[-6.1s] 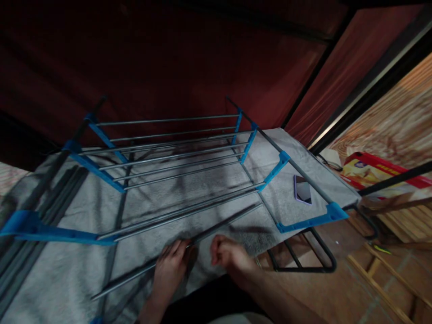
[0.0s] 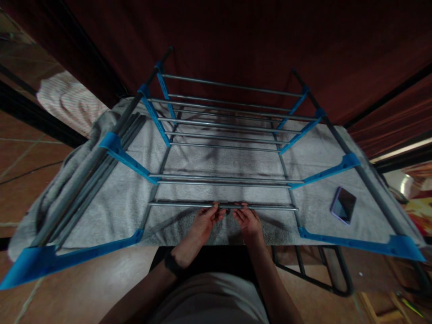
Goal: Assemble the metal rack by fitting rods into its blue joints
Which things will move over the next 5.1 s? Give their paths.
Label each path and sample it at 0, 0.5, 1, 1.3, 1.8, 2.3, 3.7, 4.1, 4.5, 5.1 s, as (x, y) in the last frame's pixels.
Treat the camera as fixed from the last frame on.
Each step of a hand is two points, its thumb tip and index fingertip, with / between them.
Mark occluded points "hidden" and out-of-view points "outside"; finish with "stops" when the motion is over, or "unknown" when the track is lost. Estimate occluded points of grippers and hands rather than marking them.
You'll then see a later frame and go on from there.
grey metal rod: (223, 206) (222, 205) (222, 204) (222, 204) (226, 203) (226, 204) (217, 196) (239, 181) (231, 198) (218, 204)
left hand: (221, 206)/(217, 206) (216, 206)/(215, 206) (201, 204)/(202, 202) (180, 202)/(183, 200) (168, 196)/(165, 195) (165, 192)/(160, 199) (206, 194)/(207, 192) (240, 194)/(246, 177) (223, 205)/(226, 201) (209, 208)/(215, 204)
right hand: (245, 207)/(244, 205) (280, 206)/(279, 205) (289, 207)/(286, 206) (292, 207)/(288, 208) (291, 209)/(289, 210) (291, 210)/(292, 210) (272, 208)/(270, 207) (236, 214)/(230, 213) (265, 201)/(265, 197) (281, 199)/(281, 203)

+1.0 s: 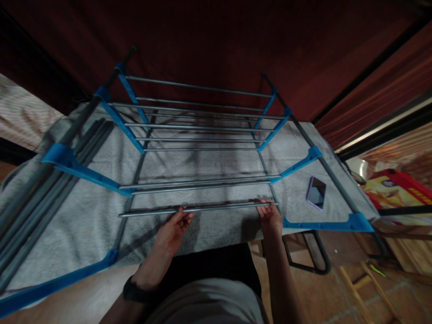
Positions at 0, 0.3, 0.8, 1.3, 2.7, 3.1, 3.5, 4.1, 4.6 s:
grey metal rod: (206, 208) (206, 208) (210, 207) (210, 208) (199, 201) (214, 184) (212, 201) (202, 209) (211, 206)
left hand: (183, 211)/(184, 209) (160, 212)/(162, 209) (145, 208)/(141, 208) (140, 205)/(135, 213) (183, 200)/(185, 198) (215, 197)/(221, 179) (204, 209)/(207, 205) (192, 215)/(198, 209) (174, 213)/(182, 210)
right hand: (271, 202)/(268, 201) (273, 202)/(270, 203) (273, 203)/(271, 204) (273, 205)/(273, 204) (254, 205)/(253, 204) (218, 217)/(213, 216) (245, 199)/(246, 196) (262, 195)/(263, 199) (270, 198)/(269, 200)

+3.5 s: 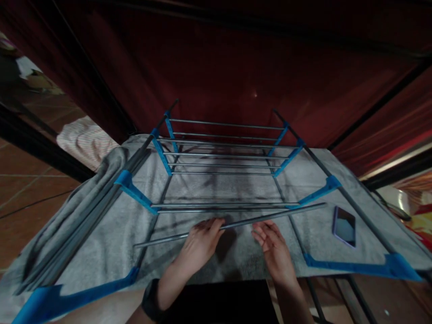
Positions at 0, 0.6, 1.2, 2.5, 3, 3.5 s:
grey metal rod: (231, 225) (219, 233) (228, 230) stops
left hand: (223, 233)/(226, 228) (209, 238)/(215, 234) (193, 234)/(200, 233) (167, 227)/(163, 227) (173, 229)/(165, 228) (175, 229)/(169, 228)
right hand: (264, 226)/(264, 222) (281, 223)/(283, 228) (290, 227)/(289, 230) (282, 245)/(277, 228) (286, 248)/(278, 240) (288, 247)/(280, 242)

